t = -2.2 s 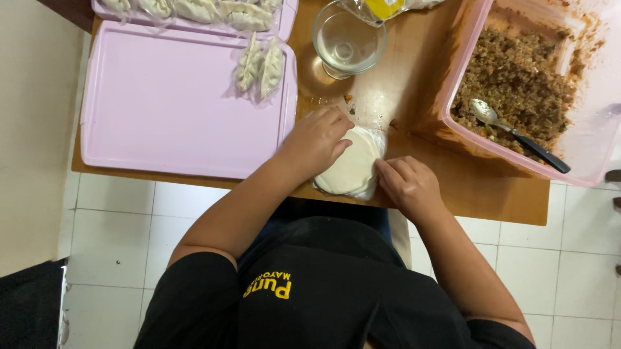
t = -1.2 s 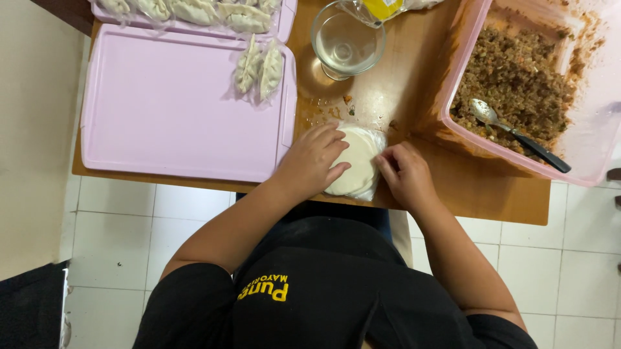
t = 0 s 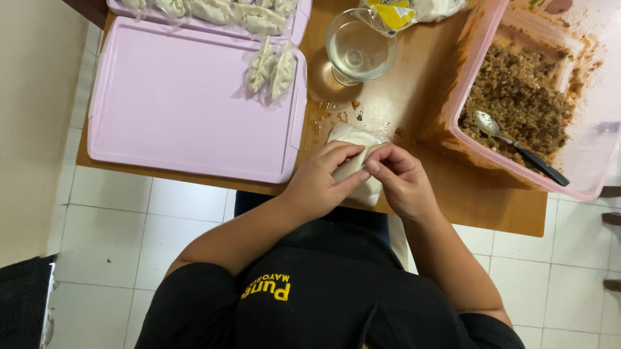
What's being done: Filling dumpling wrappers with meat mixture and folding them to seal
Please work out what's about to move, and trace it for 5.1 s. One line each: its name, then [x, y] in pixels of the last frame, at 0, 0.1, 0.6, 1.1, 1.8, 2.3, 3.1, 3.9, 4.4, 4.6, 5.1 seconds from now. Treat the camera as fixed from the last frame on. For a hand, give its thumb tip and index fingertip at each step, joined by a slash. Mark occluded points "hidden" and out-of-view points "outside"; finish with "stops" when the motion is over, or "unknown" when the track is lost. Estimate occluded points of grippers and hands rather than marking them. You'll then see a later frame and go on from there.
round dumpling wrapper: [351, 166] [351, 165] [354, 168] [352, 155] [342, 152] [332, 148] [328, 147] [351, 146] [312, 147] stops
round dumpling wrapper: hidden hidden hidden [370, 163] [381, 161] [381, 160] [357, 171] stops
left hand: [367, 176]/[365, 150] [361, 169]/[364, 151] [354, 156]/[360, 157] [344, 149]/[350, 151] [314, 136]/[318, 140] [314, 139]/[307, 128] [313, 156]/[310, 136] [336, 143]/[337, 122] [279, 112]/[329, 104] [290, 109]/[350, 113] [294, 105]/[351, 105]
right hand: [369, 161]/[372, 163] [368, 165]/[370, 166] [376, 168]/[379, 173] [399, 174]/[396, 164] [388, 172]/[390, 160] [395, 168]/[395, 162] [366, 165]/[358, 139] [363, 144]/[363, 133] [356, 127]/[360, 111] [345, 78]/[366, 56] [327, 127]/[328, 87]

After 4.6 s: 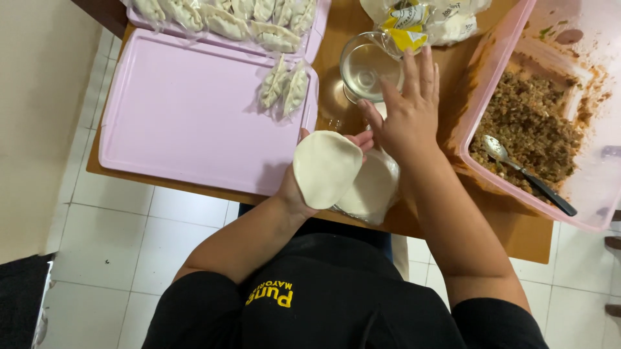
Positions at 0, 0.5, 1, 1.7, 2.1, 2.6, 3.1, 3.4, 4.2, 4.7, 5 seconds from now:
round dumpling wrapper: [326, 168] [327, 166] [327, 160] [339, 170] [360, 167] [374, 193] [389, 185] [391, 188] [367, 171] [363, 169] [369, 172]
metal spoon with black handle: [526, 174] [526, 174] [526, 174] [526, 174] [526, 174] [526, 174] [529, 169] [521, 174] [595, 102] [510, 158] [513, 169]
left hand: [304, 128]/[363, 135] [309, 125]/[365, 128] [292, 119]/[355, 116] [303, 123]/[373, 120] [317, 120]/[394, 115] [340, 154]/[416, 145] [361, 140]/[428, 158] [371, 144]/[430, 176] [336, 134]/[381, 140] [343, 137]/[376, 138] [348, 137]/[379, 139]
right hand: [359, 100]/[381, 79] [342, 151]/[345, 113] [369, 117]/[386, 85] [357, 194]/[360, 149] [346, 258]/[354, 205] [407, 190]/[413, 168] [540, 159]/[553, 166] [542, 189]/[557, 198] [597, 107]/[599, 120] [539, 171]/[532, 156] [539, 180]/[535, 173]

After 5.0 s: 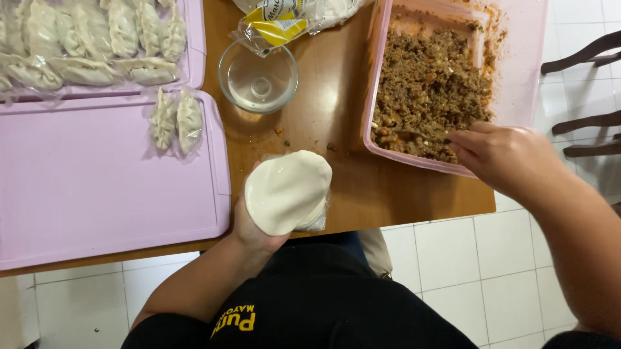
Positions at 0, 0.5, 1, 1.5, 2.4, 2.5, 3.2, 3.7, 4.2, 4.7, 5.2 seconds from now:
round dumpling wrapper: [286, 192] [289, 186] [288, 183] [298, 182] [311, 158] [303, 158] [282, 161] [277, 169] [284, 170] [280, 168] [267, 173]
metal spoon with black handle: [437, 137] [446, 150] [430, 122] [439, 141] [360, 170] [342, 177] [313, 187] [326, 196] [327, 200] [318, 199] [498, 168]
left hand: [252, 164]/[285, 155] [248, 160]/[300, 150] [245, 158]/[307, 145] [253, 151]/[312, 140] [259, 136]/[308, 118] [249, 135]/[302, 117] [229, 141]/[282, 125] [224, 141]/[282, 130] [230, 146]/[292, 132] [226, 145]/[283, 131] [220, 148]/[259, 143]
right hand: [454, 148]/[451, 140] [467, 155]/[458, 148] [435, 128]/[434, 121] [449, 148]/[442, 143] [390, 191]/[371, 167] [361, 195]/[347, 175] [335, 207]/[319, 195] [338, 211]/[324, 202] [344, 217]/[335, 204] [349, 213]/[336, 199] [508, 184]/[514, 173]

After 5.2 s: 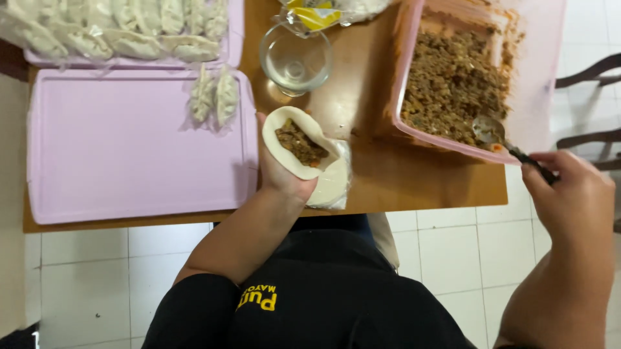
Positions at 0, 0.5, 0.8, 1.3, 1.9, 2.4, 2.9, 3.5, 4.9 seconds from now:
round dumpling wrapper: [299, 143] [309, 144] [305, 145] [336, 150] [338, 145] [335, 154] [332, 159] [335, 170] [344, 185]
metal spoon with black handle: [516, 152] [507, 138] stops
left hand: [258, 115]/[294, 114] [270, 127]/[302, 120] [279, 122]/[309, 123] [357, 175]/[337, 141] [364, 161]/[339, 132] [361, 175]/[345, 142] [358, 180]/[345, 155] [354, 190]/[347, 160] [355, 206]/[352, 178]
right hand: [526, 167]/[532, 157] [363, 187]/[363, 178] [314, 182]/[307, 174] [367, 157]/[370, 153] [355, 183]/[348, 192] [359, 183]/[360, 187] [356, 184]/[365, 190] [357, 198]/[360, 179] [342, 209]/[350, 202]

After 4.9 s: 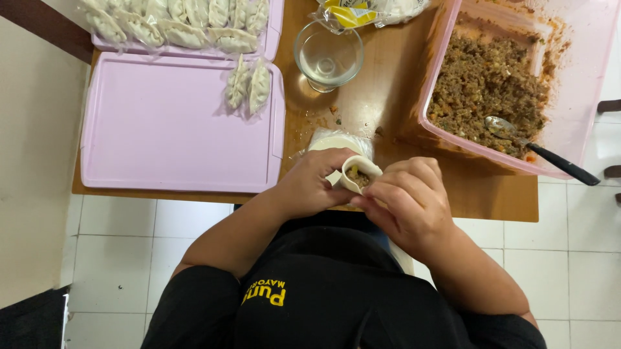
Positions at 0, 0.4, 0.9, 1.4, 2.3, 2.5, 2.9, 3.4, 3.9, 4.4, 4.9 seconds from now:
round dumpling wrapper: [361, 175] [353, 172] [350, 171] [352, 176] [354, 179] [355, 181] [352, 193] [346, 199] [352, 184] [356, 176] [355, 181]
left hand: [370, 198]/[370, 170] [370, 192]/[365, 169] [367, 178]/[363, 162] [355, 166]/[365, 168] [359, 178]/[364, 163] [352, 185]/[353, 167] [352, 198]/[354, 183] [350, 205]/[352, 193] [353, 189]/[352, 175] [341, 176]/[321, 176] [337, 182]/[319, 182]
right hand: [356, 197]/[364, 191] [370, 195]/[382, 189] [367, 202]/[372, 192] [371, 193]/[370, 195] [362, 184]/[372, 194] [363, 182]/[372, 195] [360, 184]/[373, 200] [349, 186]/[365, 197] [359, 188]/[363, 154] [352, 202]/[355, 179] [358, 202]/[356, 179]

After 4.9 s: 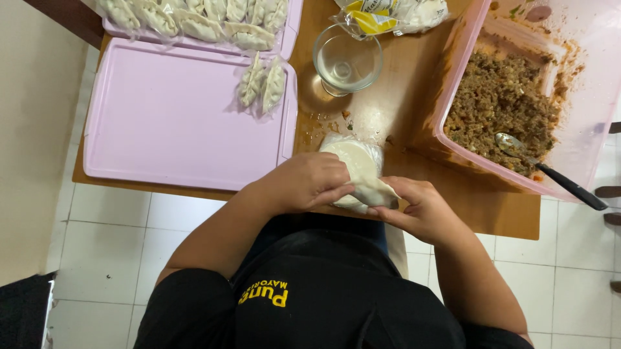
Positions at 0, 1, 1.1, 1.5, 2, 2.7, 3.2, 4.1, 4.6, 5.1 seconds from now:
round dumpling wrapper: [371, 191] [336, 182] [336, 183] [334, 184] [339, 181] [343, 185] [351, 179] [354, 183] [364, 180] [361, 183]
left hand: [354, 191]/[335, 189] [329, 183]/[330, 180] [330, 183]/[329, 180] [329, 179]/[325, 178] [339, 185]/[337, 174] [343, 178]/[332, 179] [353, 187]/[349, 171] [354, 180]/[350, 179] [362, 182]/[359, 176] [362, 178]/[357, 174]
right hand: [371, 211]/[370, 188] [337, 173]/[338, 168] [336, 176]/[337, 172] [333, 178]/[334, 177] [349, 174]/[348, 169] [343, 183]/[345, 178] [366, 175]/[362, 170] [357, 180]/[358, 177] [371, 177]/[371, 171] [369, 182]/[365, 174]

